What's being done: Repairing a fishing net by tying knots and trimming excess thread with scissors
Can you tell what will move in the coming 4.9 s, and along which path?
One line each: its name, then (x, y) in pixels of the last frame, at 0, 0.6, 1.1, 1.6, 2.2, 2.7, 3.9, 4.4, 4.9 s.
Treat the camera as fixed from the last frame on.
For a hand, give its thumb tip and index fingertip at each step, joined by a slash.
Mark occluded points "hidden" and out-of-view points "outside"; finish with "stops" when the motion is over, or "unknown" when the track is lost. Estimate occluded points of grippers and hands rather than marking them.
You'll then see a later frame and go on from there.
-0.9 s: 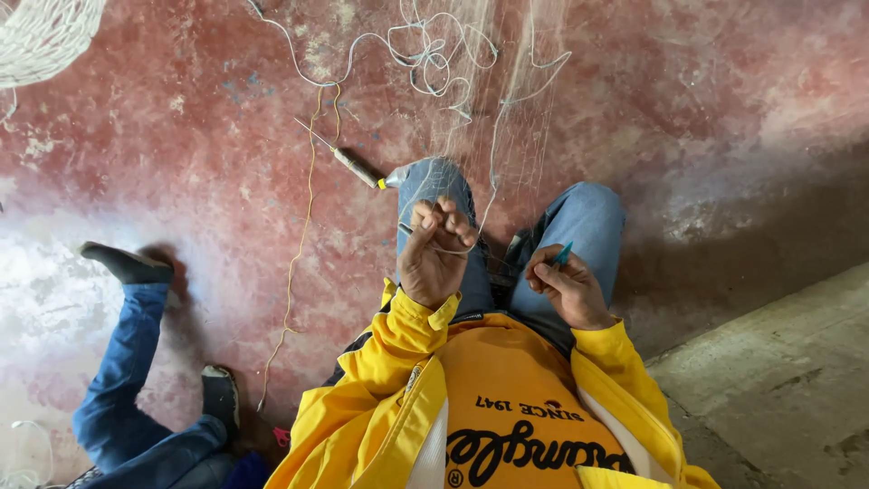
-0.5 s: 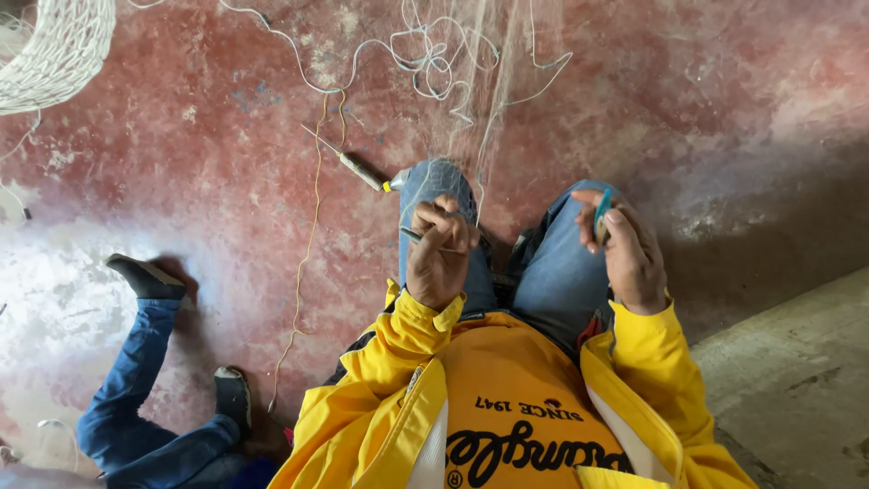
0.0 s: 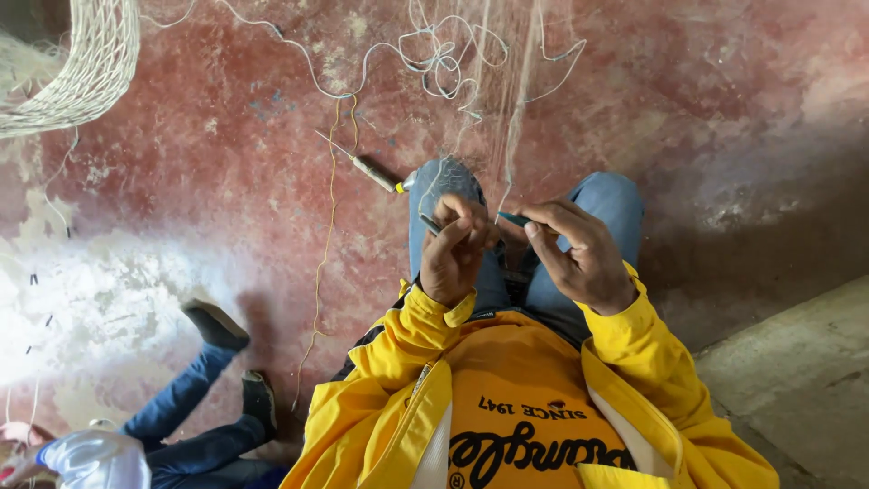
blue netting needle: (517, 220) (523, 212) (510, 217) (580, 172) (590, 207) (519, 247) (546, 224) (543, 207) (541, 208)
small dark thread scissors: (432, 224) (442, 224) (458, 226) (463, 218) (453, 206) (454, 206) (438, 218) (432, 215) (434, 222)
fine translucent fishing net with white cord: (500, 115) (510, 115) (524, 120) (531, 113) (514, 120) (512, 123) (498, 115) (484, 112) (494, 117)
left hand: (469, 222)/(470, 211) (475, 220)/(485, 216) (491, 224)/(500, 216) (507, 207)/(515, 206) (484, 203)/(494, 209) (492, 201)/(500, 204) (486, 206)/(492, 206) (475, 201)/(477, 189) (481, 215)/(486, 208)
right hand: (525, 221)/(509, 204) (536, 212)/(518, 197) (519, 222)/(506, 191) (581, 176)/(564, 159) (556, 216)/(553, 214) (496, 232)/(482, 235) (513, 203)/(516, 196) (511, 209)/(505, 206) (502, 205)/(495, 199)

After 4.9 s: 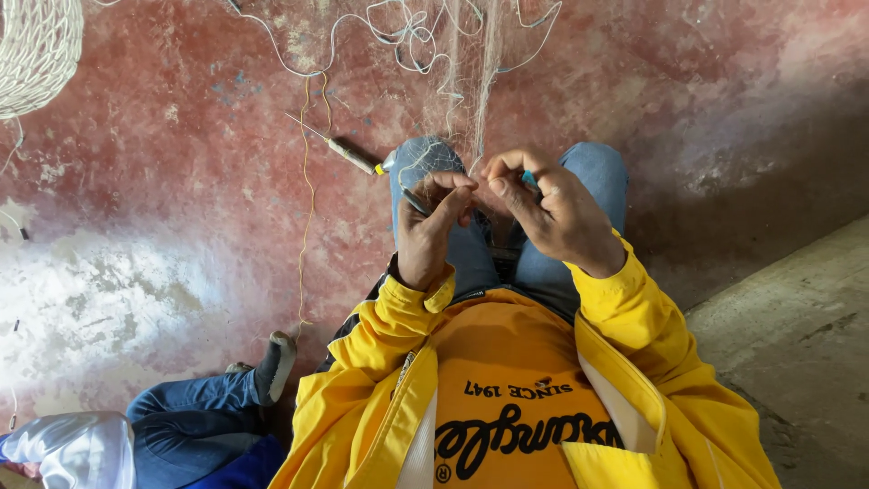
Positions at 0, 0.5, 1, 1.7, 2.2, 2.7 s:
blue netting needle: (530, 181) (520, 195) (512, 188) (494, 279) (489, 184) (447, 196)
small dark thread scissors: (417, 202) (422, 208) (424, 203) (404, 194) (394, 199) (397, 204)
fine translucent fishing net with white cord: (475, 84) (466, 92) (466, 93) (438, 79) (442, 87) (443, 88)
left hand: (466, 191)/(471, 183) (475, 194)/(475, 185) (477, 192)/(478, 188) (447, 173)/(450, 177) (430, 189)/(437, 190) (430, 196)/(438, 198)
right hand: (488, 179)/(481, 173) (486, 186)/(484, 184) (486, 187)/(479, 180) (459, 276)/(443, 268) (494, 186)/(470, 163) (455, 196)/(447, 184)

